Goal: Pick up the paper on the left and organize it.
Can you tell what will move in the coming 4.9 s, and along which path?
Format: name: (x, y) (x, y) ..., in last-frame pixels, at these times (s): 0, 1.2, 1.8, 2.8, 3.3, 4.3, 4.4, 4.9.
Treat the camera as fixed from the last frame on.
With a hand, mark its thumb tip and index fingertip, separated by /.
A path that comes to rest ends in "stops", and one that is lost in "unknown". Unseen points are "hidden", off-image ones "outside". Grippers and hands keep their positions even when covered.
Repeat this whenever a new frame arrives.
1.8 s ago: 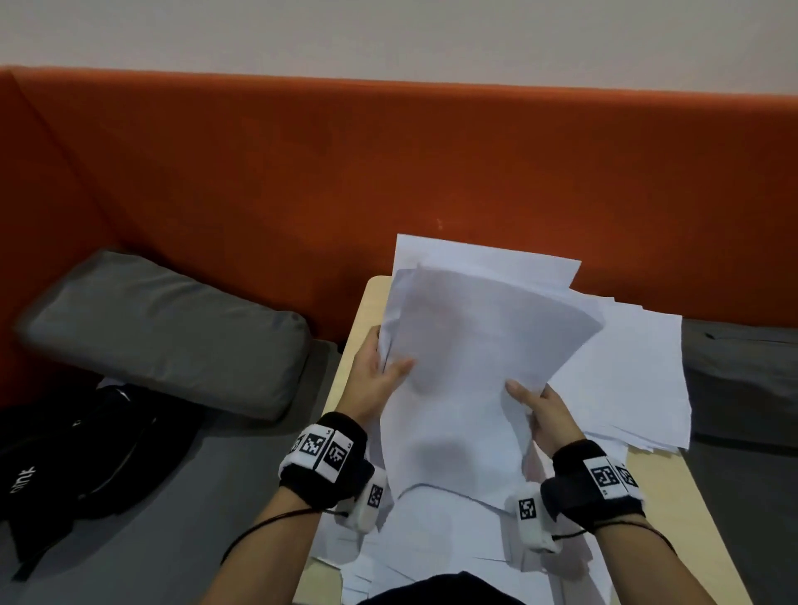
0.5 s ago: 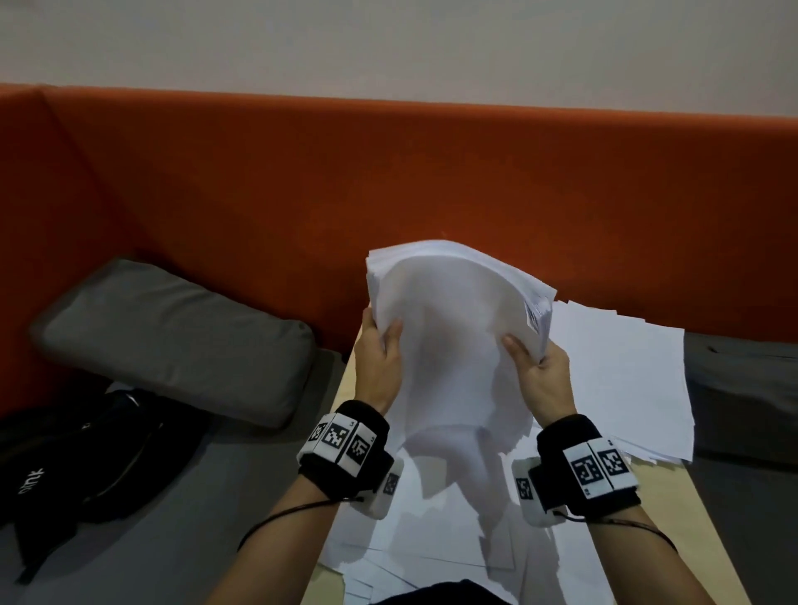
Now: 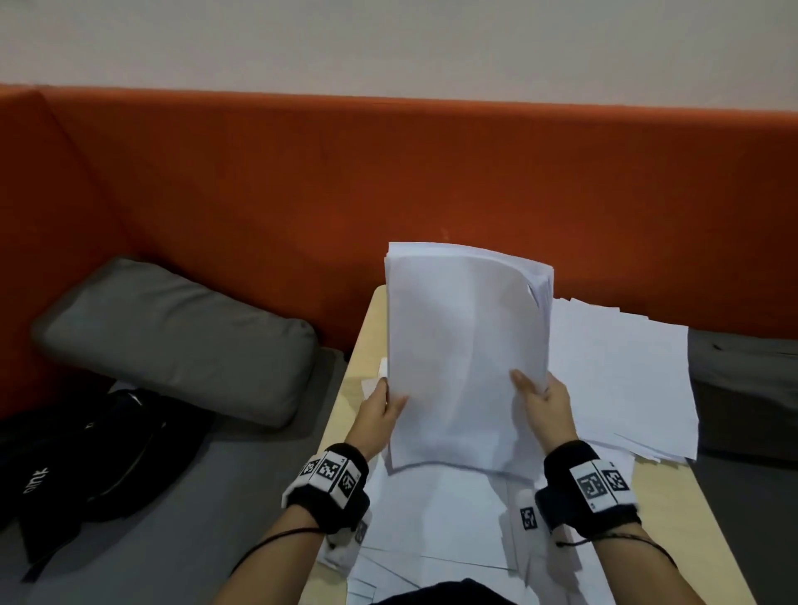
stack of white paper sheets: (466, 359) (462, 441) (471, 421) (445, 445) (454, 391) (465, 368) (469, 350) (463, 363)
left hand: (404, 392)/(405, 384) (378, 425)/(381, 417) (364, 398)/(369, 403) (393, 412)/(391, 400) (404, 377)/(408, 344) (417, 332)/(422, 330) (416, 316)/(421, 318) (411, 303)/(410, 295)
right hand: (513, 370)/(513, 365) (512, 435)/(517, 439) (522, 410)/(522, 410) (484, 434)/(489, 431) (491, 396)/(510, 388) (498, 352)/(509, 350) (506, 338)/(511, 342) (547, 287)/(529, 317)

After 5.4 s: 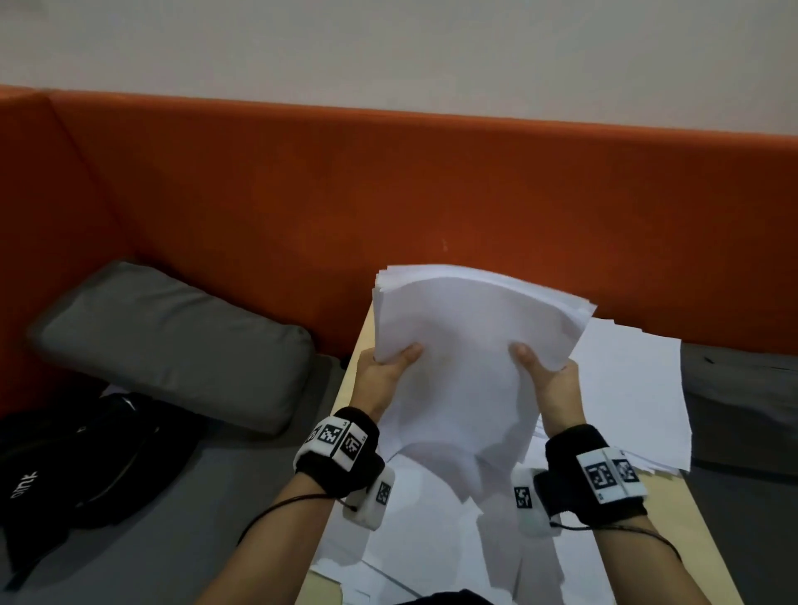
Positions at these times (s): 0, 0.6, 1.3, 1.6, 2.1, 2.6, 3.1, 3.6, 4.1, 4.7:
stack of white paper sheets: (468, 367) (476, 370) (474, 378) (471, 376) (475, 369) (475, 452) (473, 450) (479, 436) (456, 451) (444, 435)
left hand: (420, 348)/(419, 344) (421, 279)/(406, 277) (394, 278)/(396, 277) (414, 312)/(389, 292) (384, 434)/(387, 414) (381, 444)/(365, 418) (390, 442)/(380, 443) (401, 452)/(386, 425) (388, 417)/(386, 414) (398, 423)/(402, 389)
right hand: (502, 341)/(513, 339) (551, 304)/(552, 338) (551, 291)/(536, 299) (533, 332)/(532, 331) (511, 382)/(514, 379) (521, 454)/(532, 456) (519, 455)/(533, 459) (526, 437)/(534, 440) (494, 444)/(501, 442) (480, 431)/(492, 428)

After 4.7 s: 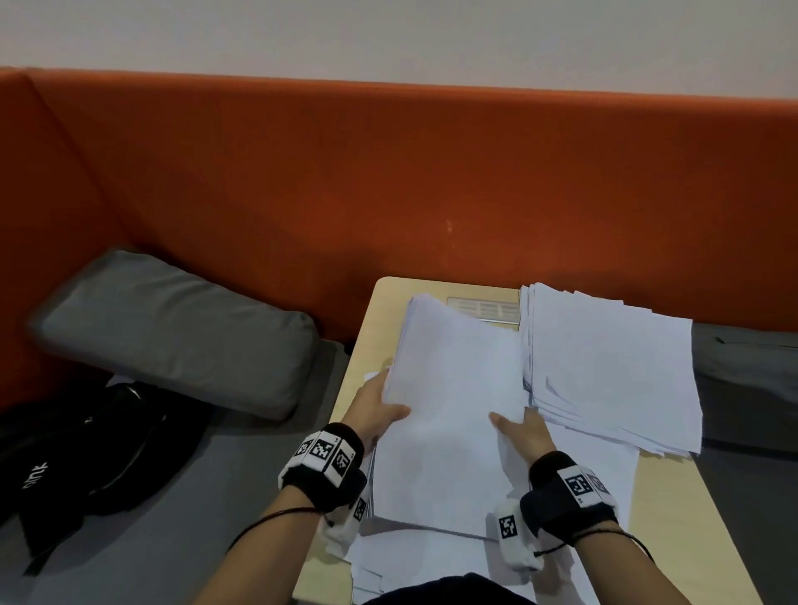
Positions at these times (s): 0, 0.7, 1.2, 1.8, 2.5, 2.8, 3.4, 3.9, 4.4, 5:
stack of white paper sheets: (451, 422) (479, 316) (479, 364) (489, 335) (477, 359) (487, 361) (492, 360) (485, 368) (488, 349) (493, 446)
left hand: (405, 411)/(408, 376) (414, 342)/(408, 325) (434, 338)/(403, 299) (421, 318)/(406, 302) (420, 360)/(415, 345) (432, 304)/(422, 285) (421, 248)/(411, 258) (443, 342)/(410, 307) (423, 398)/(415, 376) (395, 441)/(368, 406)
right hand: (488, 416)/(500, 413) (519, 354)/(528, 344) (531, 371)/(529, 328) (532, 333)/(536, 329) (509, 360)/(519, 357) (542, 334)/(538, 333) (580, 281)/(571, 291) (565, 350)/(552, 322) (523, 364)/(530, 353) (540, 435)/(552, 439)

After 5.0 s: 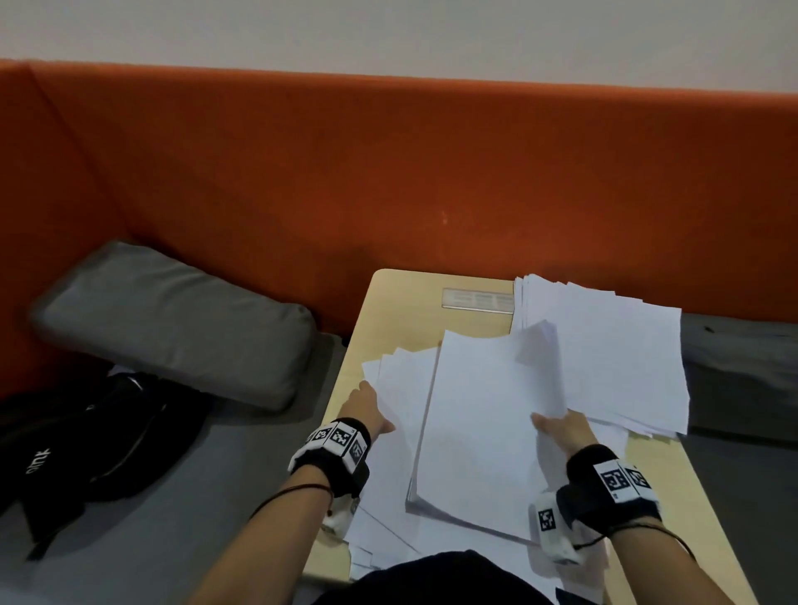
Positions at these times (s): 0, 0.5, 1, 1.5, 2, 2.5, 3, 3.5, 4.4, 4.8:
stack of white paper sheets: (486, 429) (486, 431) (486, 427) (461, 412) (474, 392) (481, 334) (461, 346) (465, 349) (473, 312) (471, 339)
left hand: (391, 425)/(364, 391) (387, 414)/(383, 391) (393, 406)/(391, 398) (402, 361)/(409, 358) (429, 366)/(422, 333) (424, 320)/(417, 289) (413, 331)/(391, 304) (422, 330)/(403, 300) (424, 293)/(408, 266) (424, 269)/(408, 257)
right hand: (532, 418)/(543, 422) (528, 419)/(543, 423) (531, 417)/(542, 420) (499, 396)/(505, 393) (507, 389)/(514, 380) (517, 344)/(524, 319) (505, 348)/(533, 315) (574, 312)/(567, 306) (517, 315)/(522, 307) (542, 278)/(543, 294)

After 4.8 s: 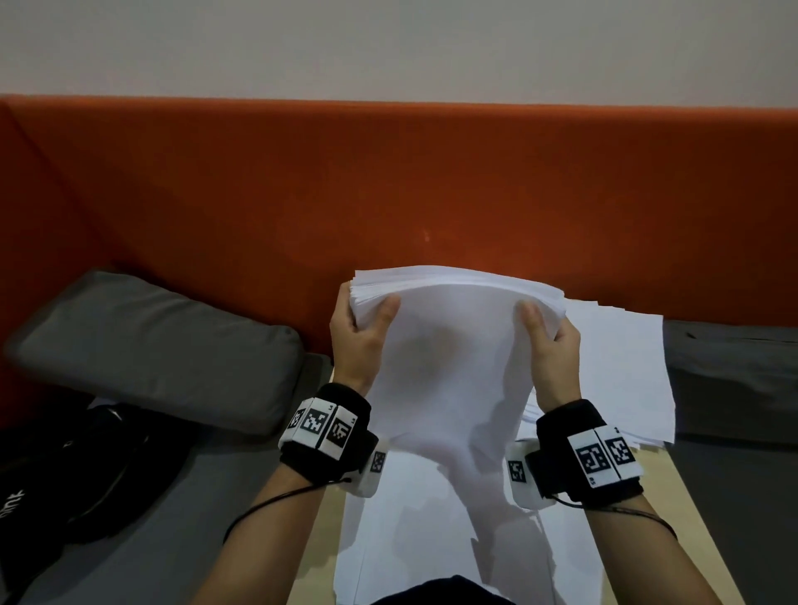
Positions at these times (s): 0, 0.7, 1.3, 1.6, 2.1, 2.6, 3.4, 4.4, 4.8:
stack of white paper sheets: (449, 362) (453, 367) (454, 343) (458, 363) (477, 441) (477, 440) (442, 451) (459, 365) (455, 359)
left hand: (399, 294)/(383, 282) (370, 256)/(363, 252) (396, 330)/(381, 309) (392, 417)/(388, 401) (379, 436)/(373, 424) (403, 443)/(401, 432) (385, 393)/(379, 410) (391, 313)/(382, 296) (384, 313)/(381, 291)
right hand: (517, 298)/(518, 314) (544, 274)/(527, 281) (495, 348)/(501, 339) (497, 376)/(500, 372) (523, 437)/(535, 442) (523, 439)/(532, 443) (480, 438)/(484, 438) (505, 342)/(509, 340) (496, 346)/(502, 348)

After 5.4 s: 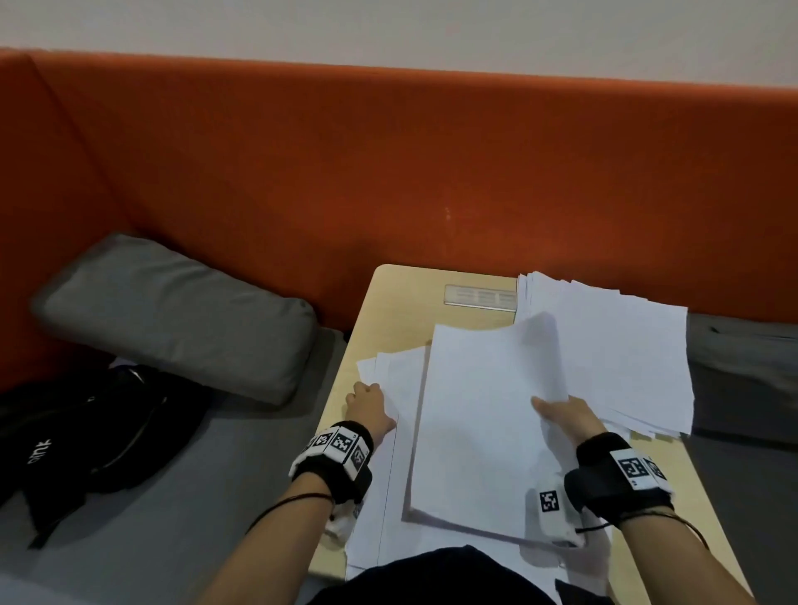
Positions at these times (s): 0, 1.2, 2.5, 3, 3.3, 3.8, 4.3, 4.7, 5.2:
stack of white paper sheets: (489, 427) (478, 440) (460, 440) (441, 442) (445, 432) (477, 292) (465, 323) (467, 316) (474, 325)
left hand: (390, 419)/(376, 394) (404, 416)/(396, 396) (380, 388)/(374, 376) (406, 358)/(388, 365) (404, 377)/(404, 353) (409, 278)/(403, 257) (409, 280)/(395, 257) (413, 269)/(400, 256) (404, 214)/(386, 216)
right hand: (533, 401)/(542, 404) (523, 415)/(530, 419) (509, 407)/(513, 408) (492, 406)/(501, 400) (490, 405)/(496, 410) (524, 290)/(526, 282) (510, 298)/(515, 294) (516, 280)/(527, 277) (563, 241)/(560, 268)

